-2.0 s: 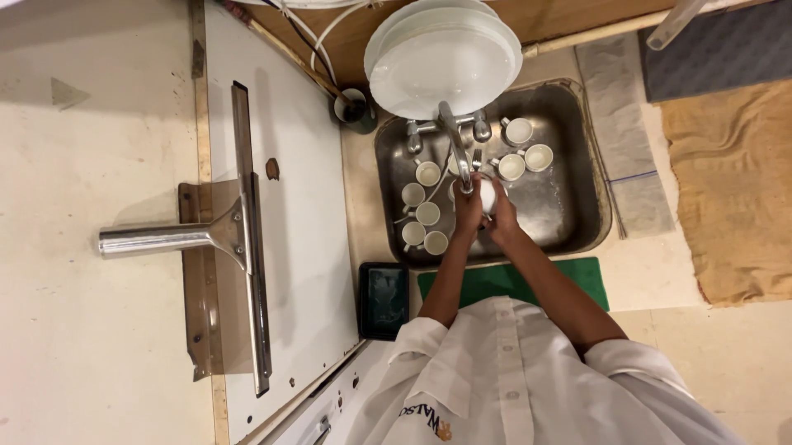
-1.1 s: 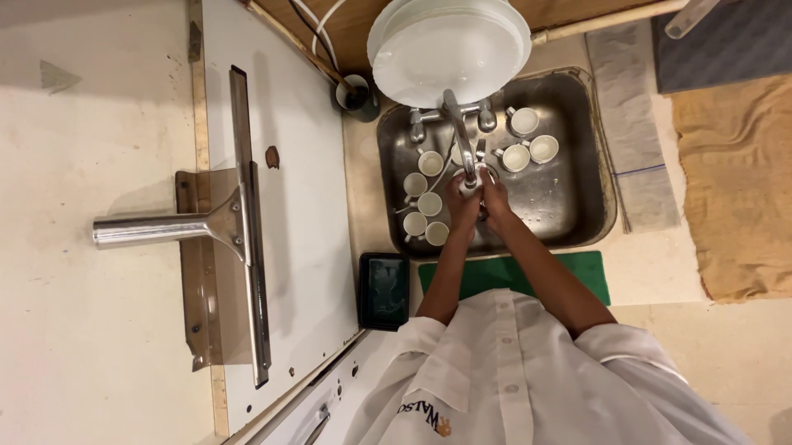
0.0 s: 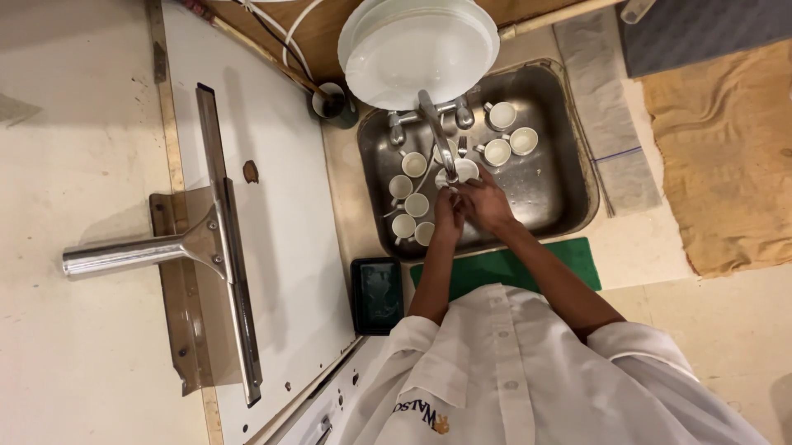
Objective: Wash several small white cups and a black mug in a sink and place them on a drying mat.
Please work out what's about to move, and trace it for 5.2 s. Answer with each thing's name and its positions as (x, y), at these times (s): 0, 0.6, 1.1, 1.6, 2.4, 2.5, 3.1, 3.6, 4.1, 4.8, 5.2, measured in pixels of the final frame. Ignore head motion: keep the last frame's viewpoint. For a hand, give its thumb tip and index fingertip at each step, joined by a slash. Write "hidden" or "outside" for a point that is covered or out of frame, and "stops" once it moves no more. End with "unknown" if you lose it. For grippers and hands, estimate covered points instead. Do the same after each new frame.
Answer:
small white cup: (464, 172) (462, 169) (466, 170) (475, 178) (463, 188) (455, 187) (424, 198) (445, 181) (483, 194) (727, 228) (720, 219)
left hand: (449, 187)/(454, 186) (448, 182)/(455, 187) (452, 184)/(458, 187) (476, 176)/(462, 169) (461, 172)/(445, 168) (460, 172)/(442, 168) (442, 165)/(414, 162) (464, 179)/(434, 172) (451, 191)/(455, 188) (477, 213)/(475, 212) (480, 219)/(478, 214)
right hand: (463, 198)/(454, 186) (463, 193)/(451, 182) (464, 195)/(451, 182) (490, 172)/(483, 170) (471, 170)/(458, 174) (462, 173)/(454, 170) (445, 145)/(435, 151) (460, 212)/(452, 168) (469, 214)/(478, 174) (680, 225)/(738, 228) (677, 214)/(728, 220)

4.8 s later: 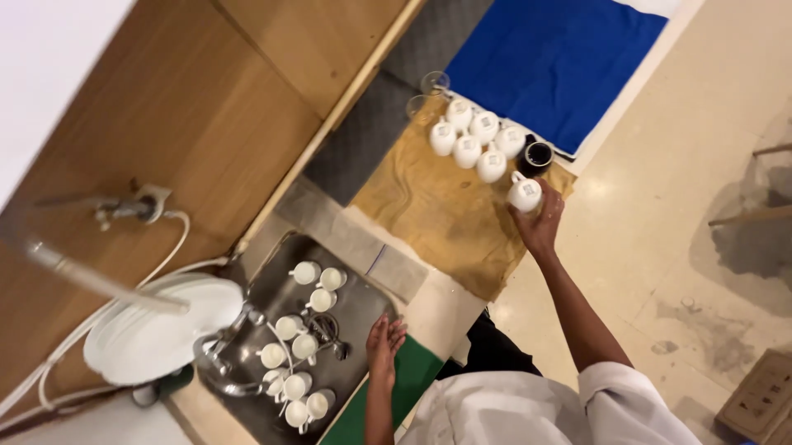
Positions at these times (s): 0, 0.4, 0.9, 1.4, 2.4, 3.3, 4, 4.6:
small white cup: (525, 194) (514, 192) (509, 190) (470, 171) hidden hidden hidden hidden
small white cup: (304, 346) (304, 346) (304, 346) (304, 346) (325, 335) (303, 349) (331, 342) (321, 337)
left hand: (385, 321)/(388, 315) (389, 325)/(389, 317) (379, 341)/(380, 330) (345, 354)/(349, 344) (340, 375)/(342, 364) (309, 320)/(300, 314) (341, 306)/(344, 303) (345, 305)/(335, 300)
right hand: (509, 207)/(538, 179) (497, 203)/(529, 179) (492, 197)/(525, 176) (401, 220)/(412, 204) (351, 308)/(350, 299) (316, 297)/(320, 305) (351, 288)/(349, 296) (345, 300)/(354, 295)

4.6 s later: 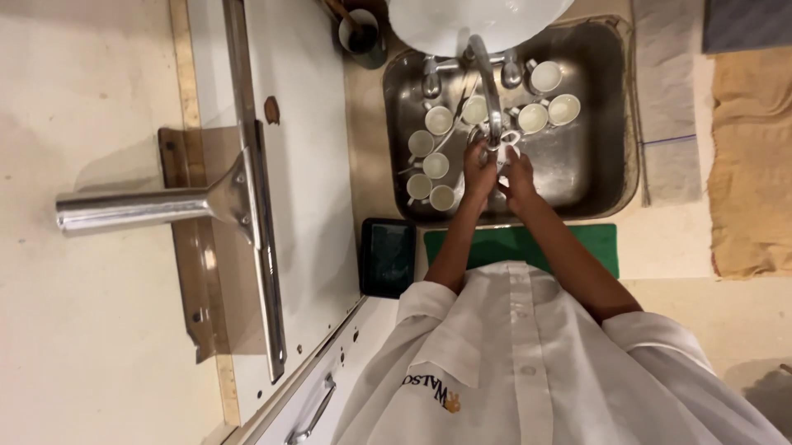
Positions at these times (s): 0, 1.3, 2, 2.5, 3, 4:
small white cup: (499, 155) (474, 156) (492, 151) (478, 159) (483, 155) (493, 159)
left hand: (493, 149)/(487, 136) (475, 166)/(467, 152) (491, 141)/(471, 136) (495, 166)/(473, 144) (473, 149)/(466, 145) (478, 151)/(471, 139)
right hand: (510, 148)/(509, 151) (490, 160)/(486, 150) (514, 139)/(501, 141) (493, 139)/(486, 142) (494, 145)/(486, 150) (508, 141)/(487, 146)

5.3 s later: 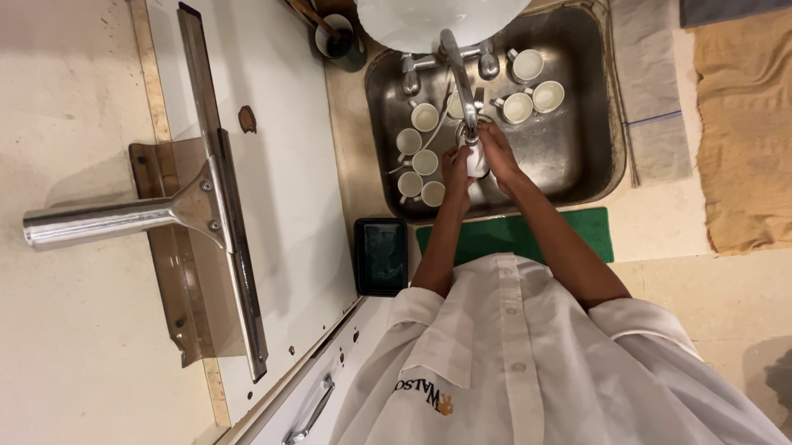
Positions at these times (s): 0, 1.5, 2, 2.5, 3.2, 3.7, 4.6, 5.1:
small white cup: (475, 158) (472, 143) (465, 144) (467, 143) (474, 148) (481, 145) (483, 138) (479, 152)
left hand: (468, 148)/(462, 146) (473, 150)/(462, 124) (470, 152)/(451, 127) (472, 145)/(452, 131) (479, 139)/(449, 120) (493, 139)/(465, 116) (500, 138)/(480, 129) (481, 140)/(461, 130)
right hand: (480, 129)/(473, 132) (480, 159)/(480, 123) (481, 152)/(483, 131) (474, 168)/(472, 147) (481, 142)/(475, 147) (499, 125)/(474, 131) (502, 123)/(476, 123) (491, 134)/(474, 137)

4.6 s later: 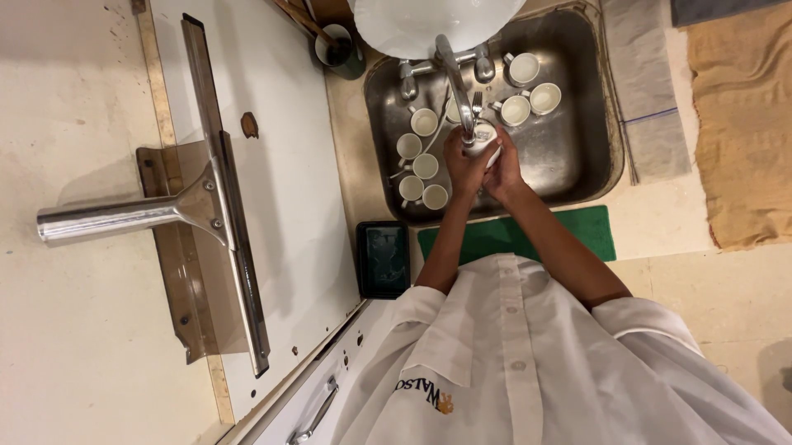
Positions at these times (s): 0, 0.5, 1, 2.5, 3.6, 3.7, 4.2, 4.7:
small white cup: (483, 140) (479, 155) (457, 154) (490, 164) outside outside outside outside
left hand: (499, 140)/(478, 132) (481, 142)/(461, 133) (441, 147)/(446, 143) (497, 161)/(458, 155) (646, 193)/(648, 166) (627, 197)/(629, 172) (597, 194)/(595, 173) (594, 190)/(588, 170)
right hand: (500, 125)/(475, 125) (490, 137)/(473, 140) (463, 152)/(459, 150) (485, 184)/(489, 150) (739, 138)/outside (745, 124)/outside (786, 62)/outside outside

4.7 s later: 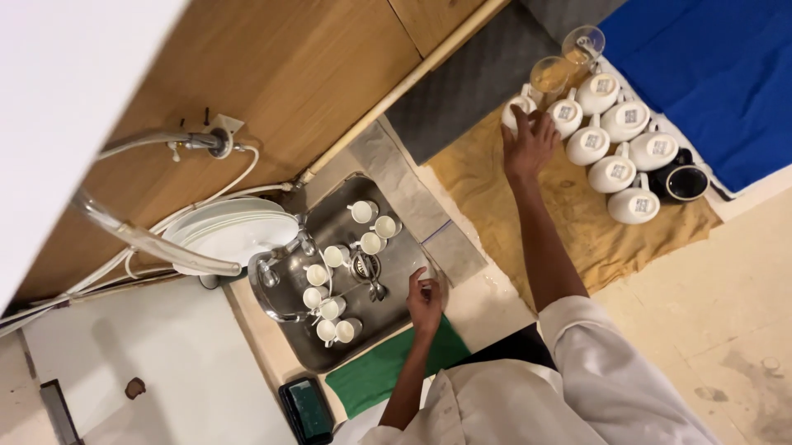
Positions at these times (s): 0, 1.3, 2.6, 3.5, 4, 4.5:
small white cup: (519, 114) hidden (439, 106) stops
small white cup: (371, 242) (387, 220) (368, 248) (364, 262) (372, 251) (370, 248)
left hand: (435, 282)/(424, 268) (383, 323)/(374, 314) (355, 239)/(349, 237) (349, 253)/(367, 247) (373, 245)/(373, 236) (357, 240)/(362, 233)
right hand: (502, 126)/(512, 105) (398, 232)/(393, 222) (387, 223)/(379, 228) (370, 246)/(368, 246) (378, 228)/(380, 235) (385, 238)/(386, 238)

